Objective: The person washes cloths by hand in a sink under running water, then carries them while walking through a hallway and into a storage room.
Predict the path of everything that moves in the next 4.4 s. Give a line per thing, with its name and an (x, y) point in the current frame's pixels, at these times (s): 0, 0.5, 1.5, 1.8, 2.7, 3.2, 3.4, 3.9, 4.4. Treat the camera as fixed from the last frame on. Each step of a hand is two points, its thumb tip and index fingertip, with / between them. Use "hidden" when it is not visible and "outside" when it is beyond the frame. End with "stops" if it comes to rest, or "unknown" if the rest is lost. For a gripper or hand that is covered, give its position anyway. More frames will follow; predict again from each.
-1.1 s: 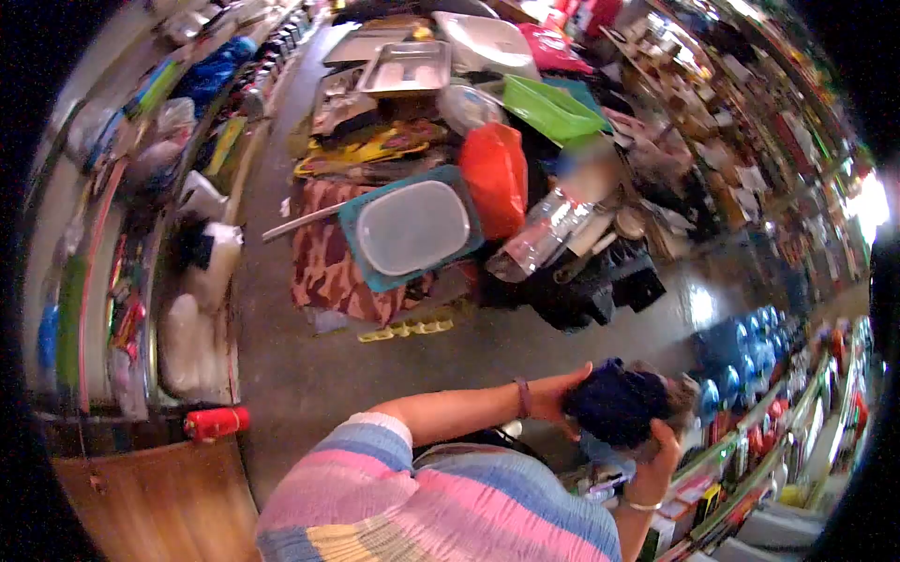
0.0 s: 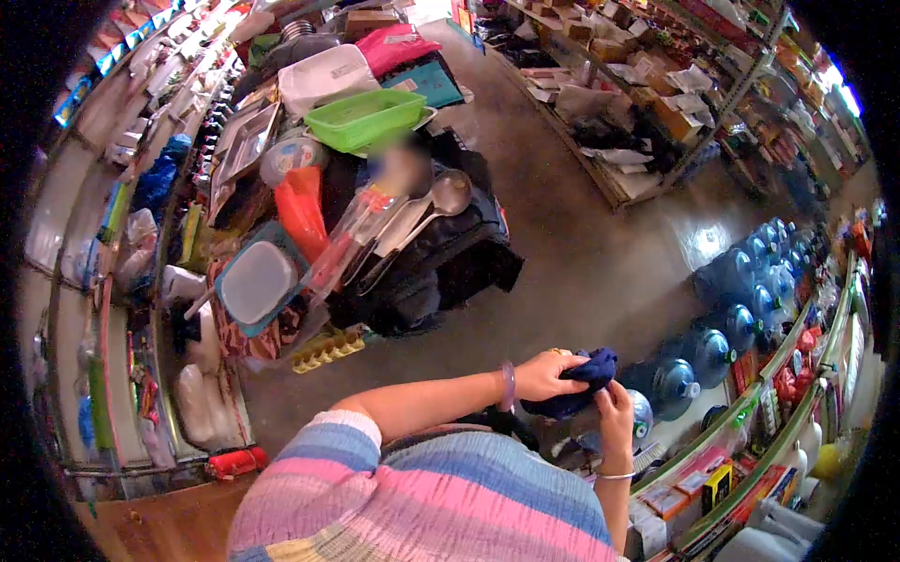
bundle of navy and gray-brown cloths: (579, 384) (649, 236) (583, 39) outside (416, 93) (421, 92) (421, 92) hidden hidden
left hand: (581, 386)/(590, 366) (625, 238)/(626, 227) (590, 119)/(578, 119) (551, 117)/(546, 118) (490, 70)/(487, 77) (466, 39)/(462, 43) (453, 24)/(449, 28) outside outside
right hand: (599, 391)/(601, 380) (685, 219)/(683, 211) outside outside (446, 67)/(437, 68) (462, 29)/(457, 31) (481, 35)/(480, 37) (535, 47)/(539, 50) outside

